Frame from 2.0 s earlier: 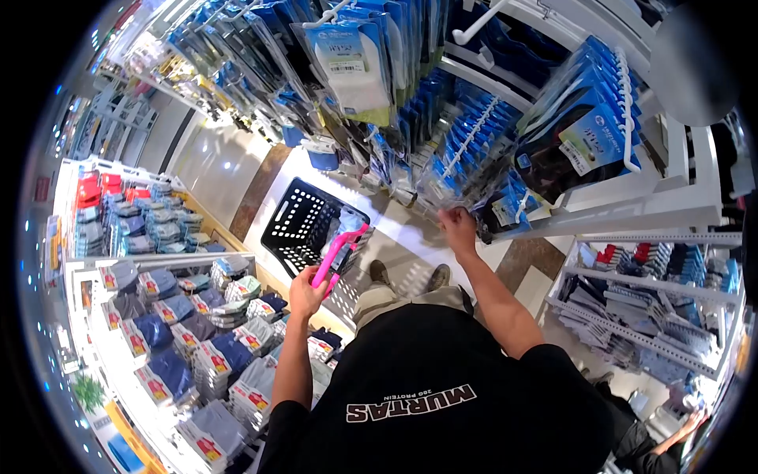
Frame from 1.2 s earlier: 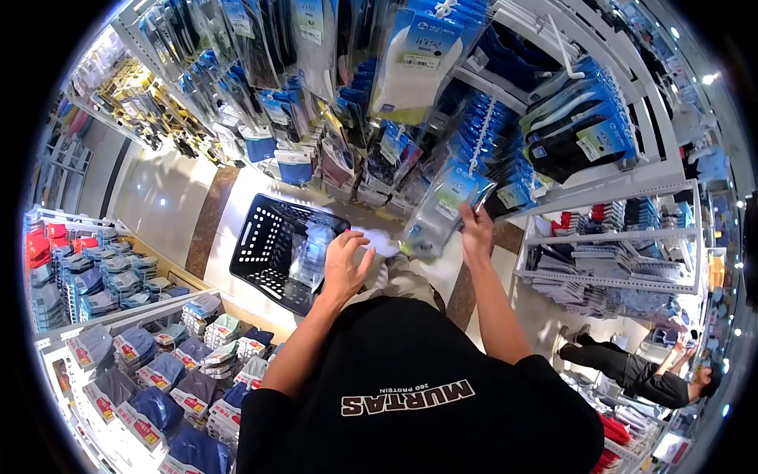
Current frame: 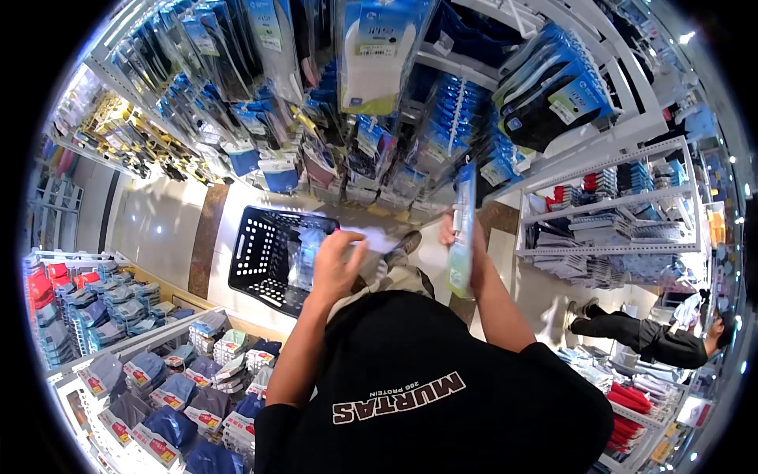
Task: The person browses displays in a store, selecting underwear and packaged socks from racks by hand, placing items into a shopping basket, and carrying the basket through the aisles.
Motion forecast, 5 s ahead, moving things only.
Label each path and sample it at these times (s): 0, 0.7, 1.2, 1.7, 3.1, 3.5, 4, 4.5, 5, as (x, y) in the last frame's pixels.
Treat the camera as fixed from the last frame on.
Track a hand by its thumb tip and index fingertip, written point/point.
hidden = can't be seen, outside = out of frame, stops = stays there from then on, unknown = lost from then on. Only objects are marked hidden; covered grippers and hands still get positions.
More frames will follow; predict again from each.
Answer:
gray socks in blue packet: (463, 229) (438, 184) (426, 172) stops
dark socks in blue packet: (491, 175) (491, 175) (491, 175) (471, 187) (468, 239) (469, 234) (498, 190) (487, 178) (487, 178)
left hand: (363, 245)/(359, 239) (337, 240)/(332, 244) (338, 239)/(335, 243) (336, 241)/(333, 244) (356, 242)/(349, 235) (352, 239)/(348, 236) stops
right hand: (467, 209)/(444, 209) (451, 173)/(455, 178) (498, 193)/(506, 194) (486, 193)/(486, 198) (470, 214)/(447, 215) (489, 222)/(488, 219) (508, 181)/(509, 175) (545, 179)/(548, 174) (545, 123)/(547, 131)

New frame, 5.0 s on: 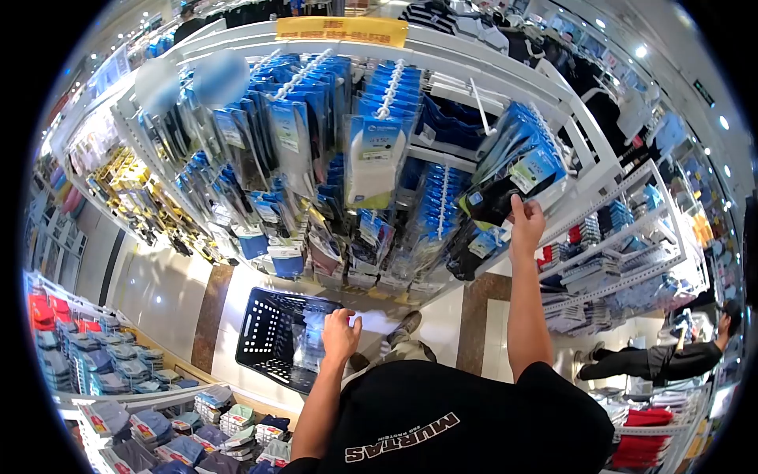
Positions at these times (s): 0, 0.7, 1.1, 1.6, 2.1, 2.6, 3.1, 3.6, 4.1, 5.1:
black shopping basket with pink handles: (287, 338) (288, 339) (285, 338) (306, 340) (339, 349) (349, 350) (356, 351) (355, 358) (334, 355) (306, 342)
long black socks in blue packet: (513, 187) (512, 219) (517, 219) (539, 242) (529, 285) (574, 300) (542, 276) (537, 201) (517, 189) (516, 187)
left hand: (359, 320)/(351, 315) (360, 320)/(353, 316) (361, 320)/(354, 317) (358, 319)/(350, 316) (355, 316)/(343, 317) (356, 317)/(343, 318) (365, 325)/(355, 318) (369, 328)/(357, 321) (360, 329)/(347, 328) (310, 320)/(300, 318)
right hand: (516, 196)/(518, 204) (541, 214)/(532, 203) (546, 224)/(536, 208) (557, 248)/(552, 234) (551, 279)/(538, 277) (577, 294)/(566, 294) (563, 263)/(552, 264) (558, 198)/(553, 201) (534, 199)/(529, 204) (533, 199)/(529, 202)

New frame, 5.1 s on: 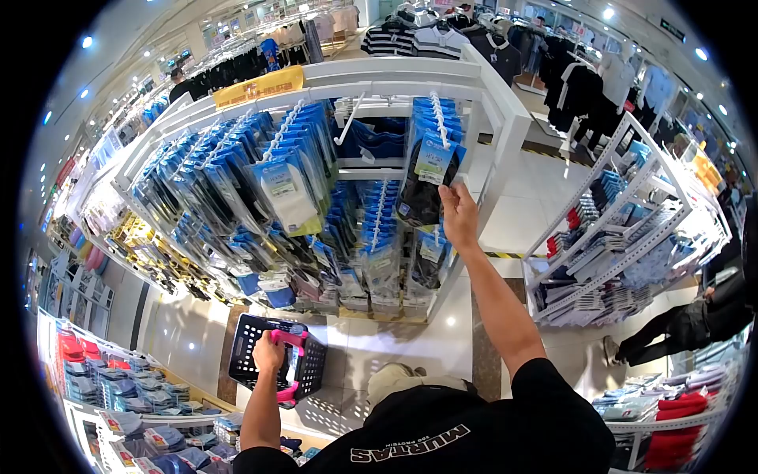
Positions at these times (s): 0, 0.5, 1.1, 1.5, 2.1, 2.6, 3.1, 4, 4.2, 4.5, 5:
black shopping basket with pink handles: (278, 358) (272, 357) (261, 355) (243, 348) (244, 342) (236, 347) (215, 337) (198, 330) stops
navy socks in yellow packet: hidden hidden hidden hidden hidden (276, 258) (276, 258) (276, 258) (276, 258) (276, 255) (265, 292)
left hand: (280, 338)/(272, 337) (272, 338)/(266, 334) (273, 342)/(266, 335) (271, 346)/(266, 340) (296, 371)/(292, 369) (309, 394)/(306, 389) (268, 348)/(265, 345) (222, 323)/(219, 319) stops
right hand: (442, 187)/(446, 192) (441, 190)/(448, 198) (438, 207)/(447, 203) (442, 260)/(451, 246) (440, 367)/(443, 366) (404, 354)/(411, 356) (323, 336)/(327, 334) (298, 293)/(307, 285) (280, 268)/(294, 257) (275, 259)/(283, 254) (266, 264)/(267, 265)

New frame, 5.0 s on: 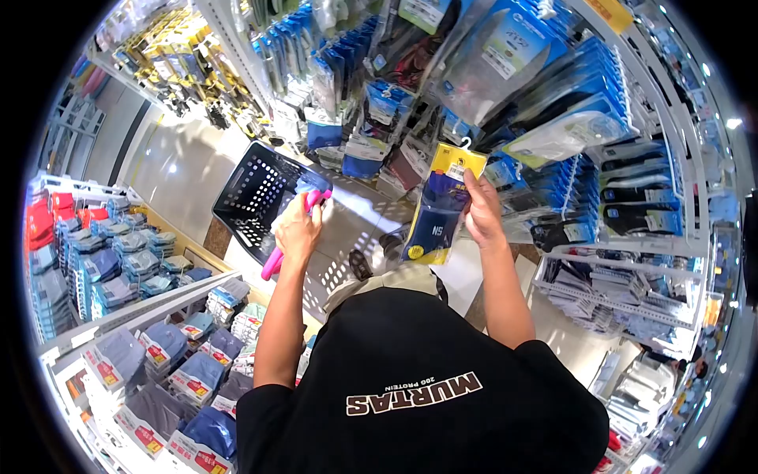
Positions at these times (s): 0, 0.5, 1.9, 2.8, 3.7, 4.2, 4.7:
navy socks in yellow packet: (442, 204) (475, 227) (437, 147) stops
short black socks in blue packet: (502, 173) (502, 173) (502, 173) (515, 240) (512, 224) (488, 183) (489, 178)
left hand: (316, 205)/(307, 195) (313, 202)/(303, 192) (306, 196)/(295, 188) stops
right hand: (466, 172)/(454, 167) (481, 186)/(449, 173) (506, 192)/(514, 197) (529, 211)/(513, 203) (531, 204)/(528, 209) (508, 185)/(508, 193) (505, 194)/(505, 195)

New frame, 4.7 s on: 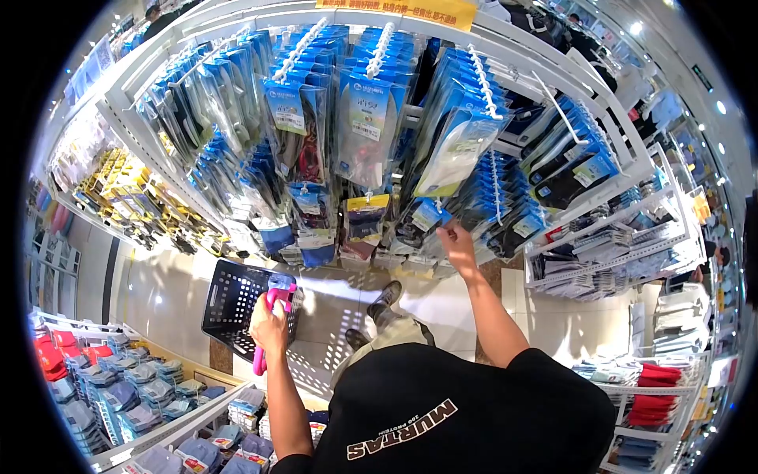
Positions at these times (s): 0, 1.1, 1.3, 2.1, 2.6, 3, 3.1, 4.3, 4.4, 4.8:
black shopping basket with pink handles: (249, 308) (224, 324) (221, 326) (197, 304) (182, 282) (172, 276) stops
pale lavender socks in blue packet: hidden (215, 202) (215, 202) (215, 202) (215, 202) (212, 204) (205, 200) (243, 216) (247, 219) (218, 215)
left hand: (275, 301)/(264, 295) (265, 303)/(258, 300) (261, 299)/(255, 298) (237, 291)/(234, 284) (218, 283)/(212, 272) (205, 282)/(198, 272) (202, 284)/(196, 274) (189, 284)/(184, 280) stops
right hand: (439, 229)/(441, 229) (430, 311)/(432, 312) (415, 300)/(416, 300) (245, 240)/(248, 231) (199, 203)/(209, 185) (196, 206)/(205, 192) (201, 197)/(207, 195) (217, 198)/(204, 212) (220, 198)/(208, 211) (214, 185)/(218, 189)

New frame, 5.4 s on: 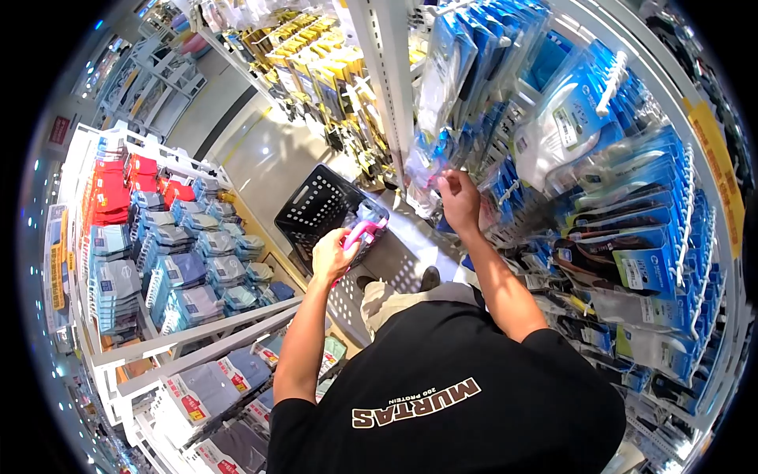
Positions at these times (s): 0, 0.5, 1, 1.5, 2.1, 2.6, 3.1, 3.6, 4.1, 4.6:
black shopping basket with pink handles: (329, 219) (311, 220) (299, 214) (287, 226) (273, 228) (283, 253) (305, 255) (334, 270) (353, 284) (383, 332)
left hand: (357, 243)/(350, 233) (354, 237)/(347, 230) (341, 225)/(335, 222) (331, 221)/(326, 218) (320, 213)/(313, 208) (327, 268)/(301, 254) (432, 393)/(432, 395) (423, 402)/(422, 400) (480, 425)/(481, 421) (522, 418)/(525, 412)
right hand: (440, 179)/(445, 176) (388, 226)/(391, 220) (343, 225)/(329, 212) (330, 211)/(327, 205) (324, 204)/(326, 202) (310, 250)/(305, 247) (325, 258)/(320, 247) (331, 258)/(324, 244) (332, 249)/(323, 244) (446, 382)/(441, 378)

